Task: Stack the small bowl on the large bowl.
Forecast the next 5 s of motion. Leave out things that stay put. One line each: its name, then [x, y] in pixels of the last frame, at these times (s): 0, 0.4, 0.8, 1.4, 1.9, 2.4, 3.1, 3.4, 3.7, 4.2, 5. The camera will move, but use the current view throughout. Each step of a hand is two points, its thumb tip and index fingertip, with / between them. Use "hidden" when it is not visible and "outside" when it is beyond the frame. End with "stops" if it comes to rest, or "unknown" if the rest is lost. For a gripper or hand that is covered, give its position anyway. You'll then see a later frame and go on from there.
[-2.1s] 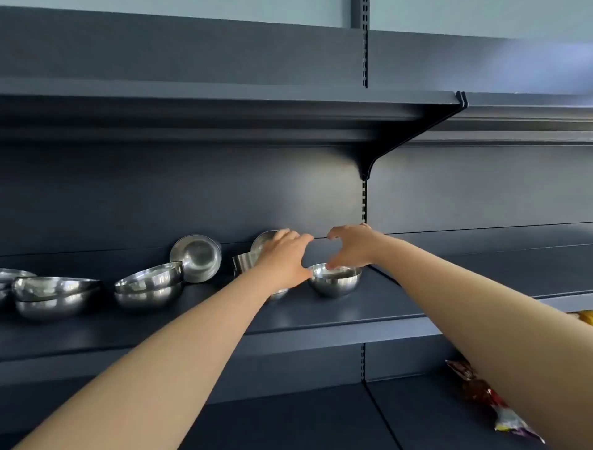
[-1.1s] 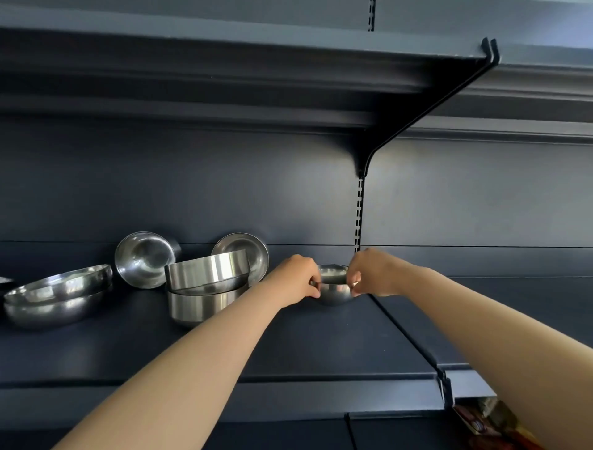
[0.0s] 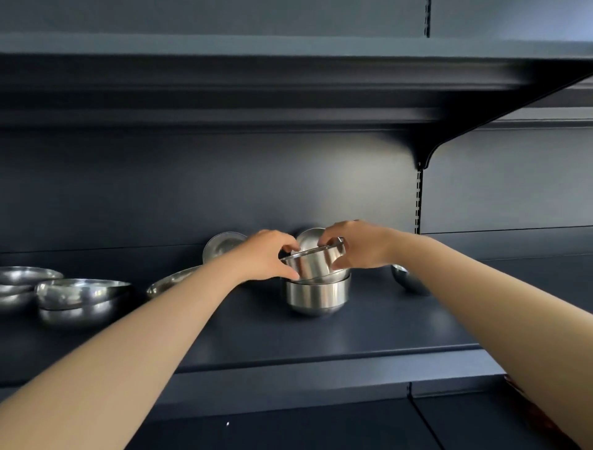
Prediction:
large straight-sided steel bowl: [314, 261] [318, 264] [319, 267] [332, 266] [415, 271] [430, 269] stops
large straight-sided steel bowl: [317, 295] [317, 295] [317, 295] [325, 300] [411, 305] [392, 291] stops
small straight-sided steel bowl: [311, 237] [311, 237] [311, 237] [311, 237] [311, 237] [311, 237] [315, 254] [313, 254] [314, 252] [321, 266] [307, 264]
left hand: [300, 276]/[301, 249] [294, 270]/[292, 267] [293, 287]/[300, 259] [310, 289]/[311, 263] [397, 293]/[393, 262] [276, 261]/[283, 242] [289, 263]/[295, 263] [288, 259]/[295, 258] [290, 260]/[299, 260] [314, 259]/[310, 263] [241, 254]/[242, 244]
right hand: [329, 264]/[317, 244] [328, 269]/[329, 261] [330, 277]/[332, 267] [352, 288]/[359, 276] [443, 296]/[454, 283] [310, 252]/[303, 250] [332, 250]/[332, 245] [333, 254]/[330, 245] [328, 249]/[327, 238] [326, 257]/[325, 258] [260, 256]/[252, 250]

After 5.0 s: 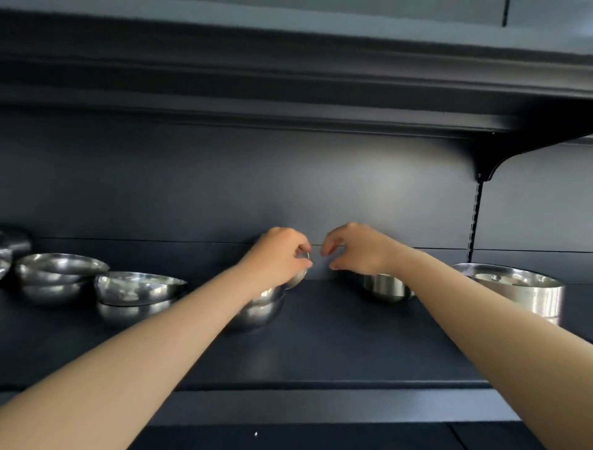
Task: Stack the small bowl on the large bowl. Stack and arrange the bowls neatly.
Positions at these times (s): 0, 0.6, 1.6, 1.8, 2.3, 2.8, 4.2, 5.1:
stack of two round steel bowls: [258, 308] [243, 301] [342, 305] [362, 309] [382, 300] stops
small steel bowl: [296, 274] [296, 274] [296, 274] [296, 274] [281, 257] [283, 263] [277, 267] [268, 272]
left hand: [312, 259]/[311, 248] [222, 294]/[224, 295] [307, 312]/[303, 307] [327, 316]/[323, 308] [275, 280]/[286, 262] [238, 263]/[251, 254] [264, 278]/[258, 270] [165, 273]/[173, 257]
right hand: [331, 262]/[321, 255] [255, 294]/[252, 294] [348, 315]/[351, 313] [368, 318]/[372, 315] [333, 286]/[318, 284] [290, 250]/[292, 240] [283, 265]/[285, 266] [209, 273]/[201, 266]

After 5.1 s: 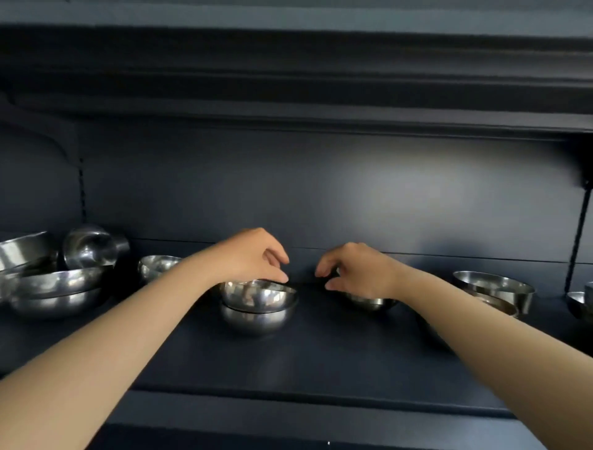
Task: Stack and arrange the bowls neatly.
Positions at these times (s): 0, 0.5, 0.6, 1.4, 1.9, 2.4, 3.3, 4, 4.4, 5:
stack of two round steel bowls: [258, 306] [249, 307] [247, 305] [251, 304] [280, 277] [278, 272] stops
stack of two round steel bowls: [159, 269] [159, 269] [159, 269] [159, 269] [159, 269] [159, 269] [187, 283] [226, 281] [295, 298] [326, 310]
left hand: [289, 281]/[291, 265] [235, 301]/[239, 294] [236, 302]/[235, 298] [230, 314]/[227, 306] [266, 284]/[264, 277] [189, 272]/[197, 253] [161, 289]/[156, 282] [185, 293]/[168, 290] [250, 314]/[229, 310] [277, 324]/[277, 313]
right hand: [325, 282]/[315, 275] [265, 296]/[262, 292] [269, 294]/[265, 294] [265, 308]/[269, 303] [297, 280]/[295, 277] [226, 275]/[223, 259] [189, 270]/[185, 270] [222, 285]/[219, 283] [294, 309]/[287, 306] [326, 323]/[320, 320]

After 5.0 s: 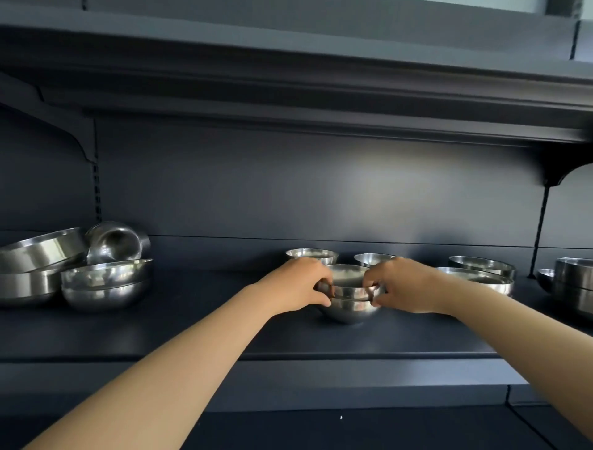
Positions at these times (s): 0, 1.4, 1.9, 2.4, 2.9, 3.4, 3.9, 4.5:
stack of two round steel bowls: [349, 293] [391, 291] stops
stack of two round steel bowls: [107, 284] [98, 284] [121, 280] [225, 260] stops
large straight-sided steel bowl: [41, 251] [41, 251] [41, 251] [41, 251] [41, 251] [55, 251] [46, 256] [60, 256]
left hand: [331, 300]/[329, 292] [83, 282]/[89, 281] [102, 297]/[84, 290] [211, 272]/[203, 266] [192, 255]/[200, 240] [8, 270]/[24, 255] outside [1, 283]/[3, 270]
right hand: [372, 297]/[366, 296] [122, 277]/[116, 280] [141, 290]/[137, 284] [241, 268]/[240, 261] [219, 250]/[215, 242] [40, 247]/[27, 230] [27, 265]/[36, 264] [59, 280]/[65, 263]

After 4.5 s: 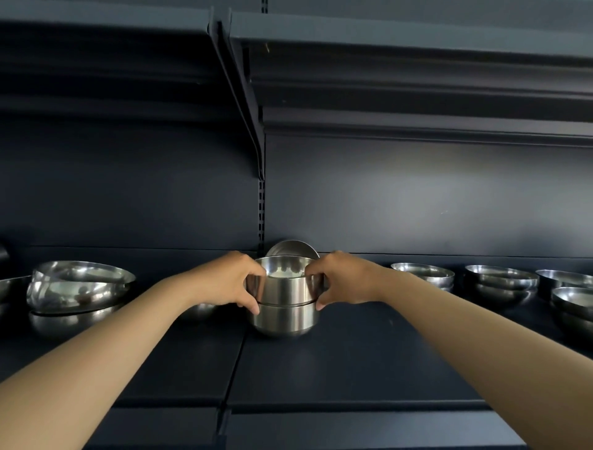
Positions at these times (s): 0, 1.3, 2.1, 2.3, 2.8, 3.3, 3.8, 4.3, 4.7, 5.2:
large straight-sided steel bowl: [285, 280] [480, 291] stops
large straight-sided steel bowl: [285, 318] [489, 326] stops
small straight-sided steel bowl: [293, 250] [296, 262] [297, 272] [314, 274] [338, 283] [331, 284] stops
shallow round steel bowl: [199, 311] [199, 311] [199, 311] [199, 311] [199, 311] [199, 311] [195, 301] [300, 297] [359, 316] [357, 321]
left hand: [259, 313]/[254, 298] [325, 278]/[325, 277] [266, 275]/[272, 277] [290, 277]/[291, 277] [328, 280]/[325, 278] [271, 289]/[271, 279] [180, 316]/[175, 317] [286, 309]/[285, 309] [350, 326]/[344, 327] [263, 308]/[269, 294]
right hand: [314, 309]/[313, 291] [391, 282]/[378, 277] [331, 283]/[325, 273] [344, 286]/[342, 273] [366, 286]/[367, 277] [331, 285]/[327, 280] [209, 312]/[199, 298] [310, 309]/[310, 310] [375, 331]/[376, 331] [315, 314]/[314, 304]

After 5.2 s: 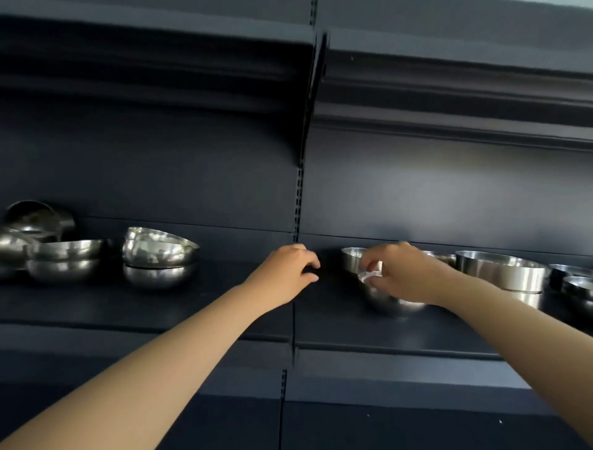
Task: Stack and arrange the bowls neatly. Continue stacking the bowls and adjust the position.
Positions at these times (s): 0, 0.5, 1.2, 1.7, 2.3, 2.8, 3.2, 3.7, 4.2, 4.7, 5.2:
stack of three round steel bowls: [158, 258] [158, 258] [164, 264] [164, 262] [161, 260] [156, 258] [158, 258] [159, 259] [187, 260] [265, 267] [276, 268]
left hand: [318, 272]/[321, 262] [152, 241]/[159, 236] [137, 239]/[138, 244] [142, 230]/[147, 234] [142, 230]/[149, 232] [140, 232]/[145, 234] [139, 239]/[146, 241] [135, 264]/[138, 232] [178, 285]/[180, 274] [257, 292]/[258, 282] [227, 284]/[231, 249]
right hand: [363, 279]/[361, 272] [186, 260]/[186, 253] [174, 252]/[172, 243] [168, 258]/[170, 252] [168, 260]/[164, 260] [162, 242]/[163, 239] [170, 246]/[166, 246] [173, 260]/[179, 244] [194, 268]/[211, 249] [277, 278]/[290, 255] [282, 257]/[295, 234]

